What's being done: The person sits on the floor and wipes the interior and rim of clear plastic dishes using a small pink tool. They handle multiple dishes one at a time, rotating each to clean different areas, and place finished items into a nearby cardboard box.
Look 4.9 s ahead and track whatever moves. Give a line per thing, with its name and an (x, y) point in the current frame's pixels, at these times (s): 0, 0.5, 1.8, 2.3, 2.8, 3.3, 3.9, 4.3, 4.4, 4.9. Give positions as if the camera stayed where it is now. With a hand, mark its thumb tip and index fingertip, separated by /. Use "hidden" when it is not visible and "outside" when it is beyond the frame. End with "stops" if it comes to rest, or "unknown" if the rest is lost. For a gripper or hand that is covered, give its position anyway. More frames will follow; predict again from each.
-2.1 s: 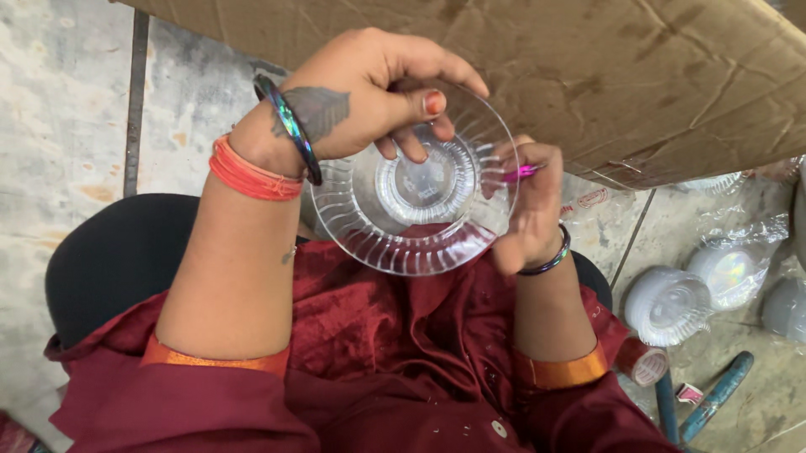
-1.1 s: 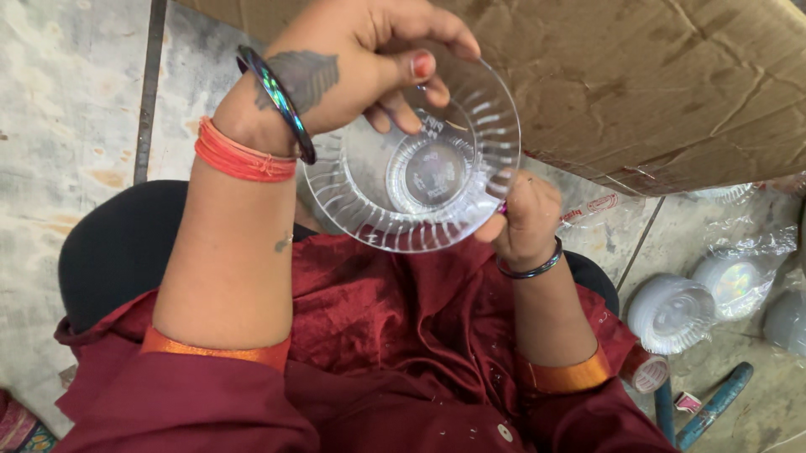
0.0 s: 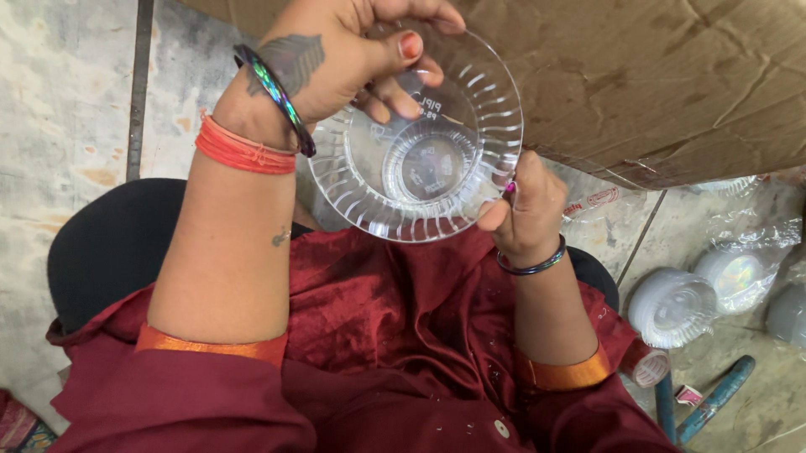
small pink tool: (510, 187) (537, 169) (527, 168) (538, 160) (533, 169) (499, 174) (492, 165) (489, 167) stops
clear fluted plastic plate: (413, 135) (431, 131) (441, 106) (470, 67) (414, 131) (415, 172) (403, 156) (407, 155) (403, 149) (406, 133)
left hand: (424, 38)/(452, 24) (429, 32)/(457, 17) (419, 13)/(422, 31) outside (445, 20)/(449, 32) (459, 73)/(457, 77) (436, 56)/(437, 61) (437, 47)/(438, 57) (434, 42)/(436, 52) (411, 18)/(419, 28)
right hand: (479, 215)/(499, 154) (479, 253)/(522, 157) (488, 197)/(513, 147) (519, 173)/(525, 142) (501, 198)/(510, 149) (456, 253)/(494, 156) (452, 226)/(487, 158) (446, 234)/(481, 156) (440, 226)/(480, 156) (452, 194)/(481, 165)

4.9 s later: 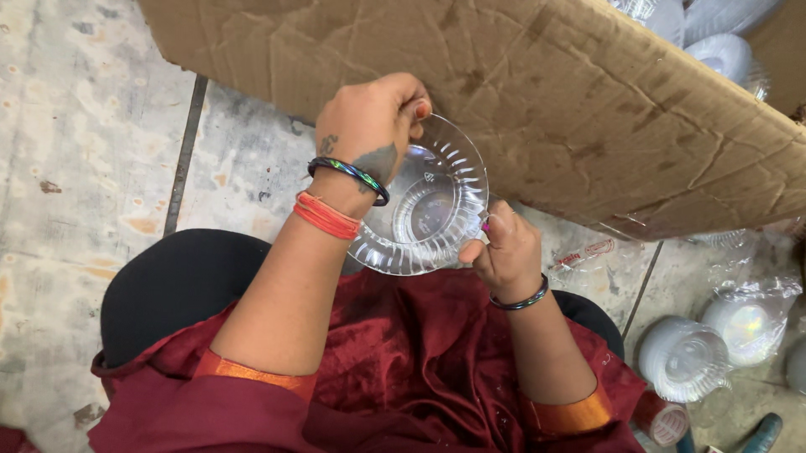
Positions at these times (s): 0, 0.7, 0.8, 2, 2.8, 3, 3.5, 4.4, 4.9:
small pink tool: (486, 228) (495, 220) (494, 220) (488, 229) (524, 209) (522, 209) (568, 328) outside outside
clear fluted plastic plate: (412, 194) (424, 195) (424, 195) (424, 179) (453, 166) (456, 163) (463, 139) (609, 427) outside
clear fluted plastic plate: hidden hidden hidden hidden hidden hidden hidden (418, 222) (493, 343)
left hand: (417, 103)/(424, 110) (420, 104)/(426, 112) (418, 103)/(423, 113) (404, 84)/(409, 97) (422, 92)/(424, 99) (419, 90)/(425, 97) (410, 72)/(415, 70) (398, 228)/(375, 198) (435, 340)/(458, 276)
right hand: (454, 248)/(480, 221) (457, 286)/(487, 204) (445, 278)/(484, 207) (457, 245)/(479, 207) (473, 253)/(520, 194) (468, 251)/(518, 194) (490, 201)/(506, 202) (616, 433)/(612, 437) (636, 442)/(646, 407)

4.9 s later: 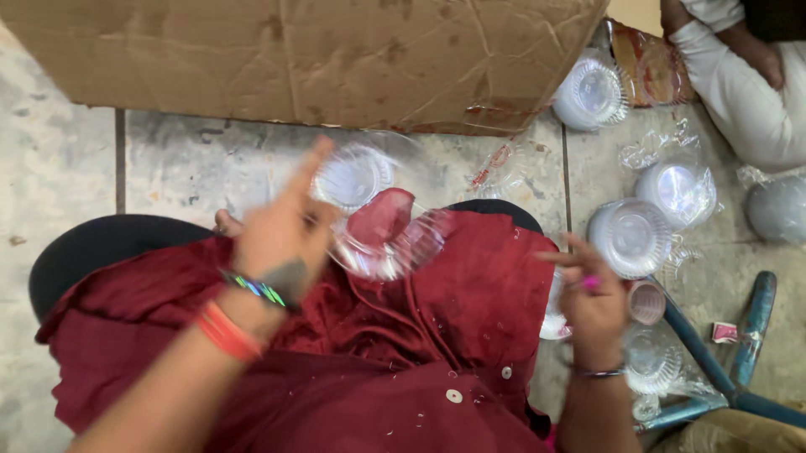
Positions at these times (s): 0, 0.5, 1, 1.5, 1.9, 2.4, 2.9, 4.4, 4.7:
small pink tool: (589, 283) (530, 297) (490, 335) (520, 304) (515, 279) (490, 284) (488, 273) (498, 263) (500, 246)
clear fluted plastic plate: (384, 208) (427, 305) (422, 247) (409, 244) (412, 257) (404, 248) (400, 234) (394, 203) (409, 211)
left hand: (331, 219)/(326, 153) (397, 277)/(394, 224) (366, 222)/(358, 183) (363, 219)/(342, 173) (365, 230)/(353, 174) (356, 222)/(341, 170) (353, 211)/(331, 162) (345, 200)/(306, 164) (357, 200)/(325, 160)
right hand: (567, 272)/(568, 242) (498, 276)/(502, 241) (463, 310)/(521, 250) (507, 292)/(513, 244) (495, 338)/(502, 273) (446, 325)/(468, 260) (463, 303)/(475, 250) (476, 301)/(490, 249) (447, 317)/(484, 221)

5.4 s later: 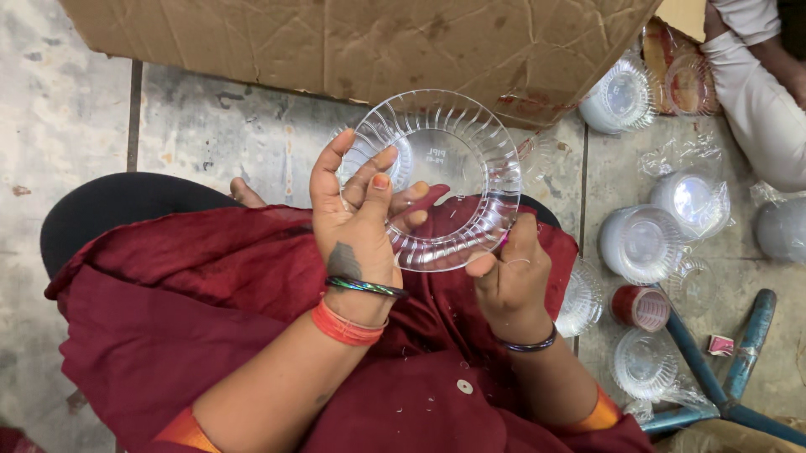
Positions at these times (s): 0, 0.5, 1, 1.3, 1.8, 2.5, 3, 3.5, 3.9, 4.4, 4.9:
small pink tool: (504, 235) (505, 238) (495, 232) (522, 228) (565, 222) (525, 243) (499, 248) (489, 242) (475, 265) (655, 348) (668, 317)
clear fluted plastic plate: (429, 180) (432, 173) (431, 166) (429, 159) (474, 208) (418, 189) (422, 205) (420, 192) (434, 164) (642, 290) (579, 296)
left hand: (381, 177)/(346, 138) (382, 174)/(345, 136) (392, 187)/(346, 147) (400, 193)/(344, 156) (383, 176)/(363, 129) (374, 153)/(369, 106) (378, 169)/(372, 127) (373, 168)/(357, 129) (391, 177)/(361, 144) (375, 159)/(344, 135) (313, 160)/(305, 137)
right hand: (471, 258)/(496, 219) (446, 277)/(491, 219) (459, 234)/(488, 218) (457, 242)/(463, 219) (534, 211)/(548, 176) (481, 275)/(508, 215) (455, 289)/(477, 220) (467, 256)/(482, 227) (463, 261)/(477, 246) (657, 312)/(701, 303) (648, 289)/(675, 287)

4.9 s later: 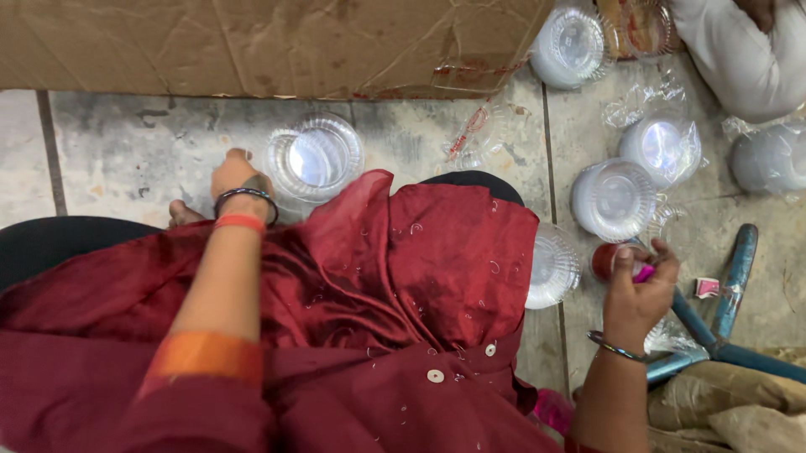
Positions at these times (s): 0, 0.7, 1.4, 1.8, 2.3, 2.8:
small pink tool: (642, 271) (519, 267) (476, 273) (463, 267) (465, 347) hidden
clear fluted plastic plate: (311, 160) (381, 260) (335, 289) (339, 283) (292, 204) (328, 280)
left hand: (256, 167)/(244, 143) (322, 252)/(295, 207) (285, 238)/(300, 176) (292, 223)/(316, 171) (234, 177)/(213, 134) (312, 245)/(315, 217)
right hand: (620, 245)/(647, 239) (480, 246)/(484, 210) (457, 331)/(461, 259) (424, 359)/(456, 258) (462, 381)/(442, 335) outside

